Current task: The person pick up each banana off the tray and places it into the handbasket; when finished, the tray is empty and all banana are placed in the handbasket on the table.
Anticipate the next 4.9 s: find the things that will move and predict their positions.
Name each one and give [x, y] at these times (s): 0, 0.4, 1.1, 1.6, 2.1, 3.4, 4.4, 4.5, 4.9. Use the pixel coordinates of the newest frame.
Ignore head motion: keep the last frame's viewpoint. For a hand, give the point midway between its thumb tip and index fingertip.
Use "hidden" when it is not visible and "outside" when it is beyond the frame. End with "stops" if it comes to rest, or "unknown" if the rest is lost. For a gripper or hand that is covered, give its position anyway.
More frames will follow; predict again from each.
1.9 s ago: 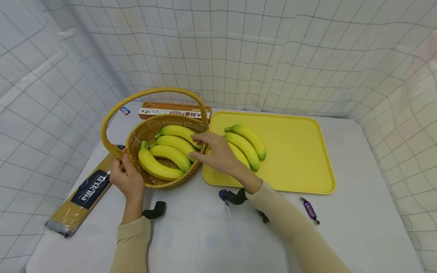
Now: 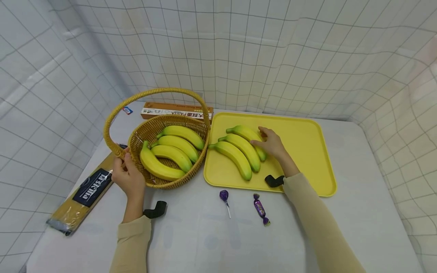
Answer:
yellow banana: [250, 135] [250, 135] [252, 133] [246, 132] [223, 141] [167, 145] [178, 128] stops
right hand: [248, 134] [247, 136] [247, 133] [243, 133] [218, 141] [163, 145] [174, 127] stops

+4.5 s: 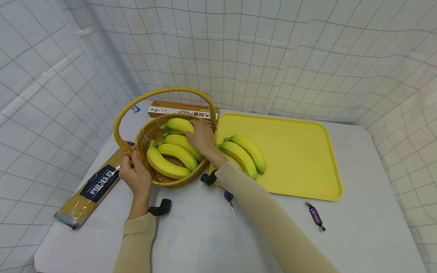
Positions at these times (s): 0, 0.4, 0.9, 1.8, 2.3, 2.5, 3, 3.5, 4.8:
right hand: [181, 125] [182, 124] [186, 129] [245, 130] [247, 139] [247, 140] stops

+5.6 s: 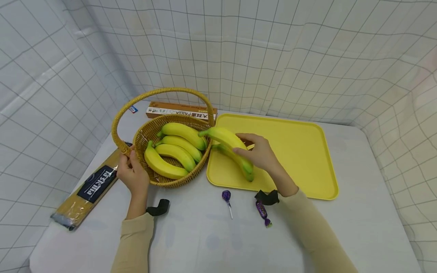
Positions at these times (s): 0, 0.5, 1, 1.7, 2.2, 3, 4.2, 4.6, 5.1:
yellow banana: [232, 142] [190, 137] [175, 141] [178, 137] [180, 134] [184, 136] stops
right hand: [227, 142] [188, 138] [172, 139] [175, 137] [177, 135] [185, 135] [239, 143] [236, 148] [234, 152]

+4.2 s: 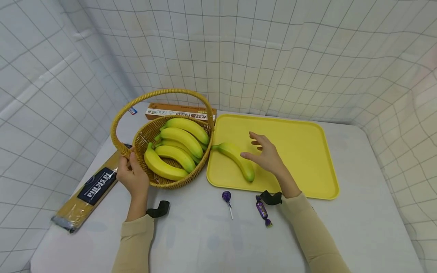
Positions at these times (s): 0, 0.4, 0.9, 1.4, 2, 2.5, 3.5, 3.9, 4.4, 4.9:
yellow banana: [238, 155] [238, 155] [238, 155] [238, 156] [238, 156] [244, 147] [212, 142] [180, 140] [171, 145] [172, 146]
right hand: [239, 143] [235, 149] [234, 152] [232, 155] [233, 155] [238, 147] [208, 142] [178, 141] [167, 145] [168, 147]

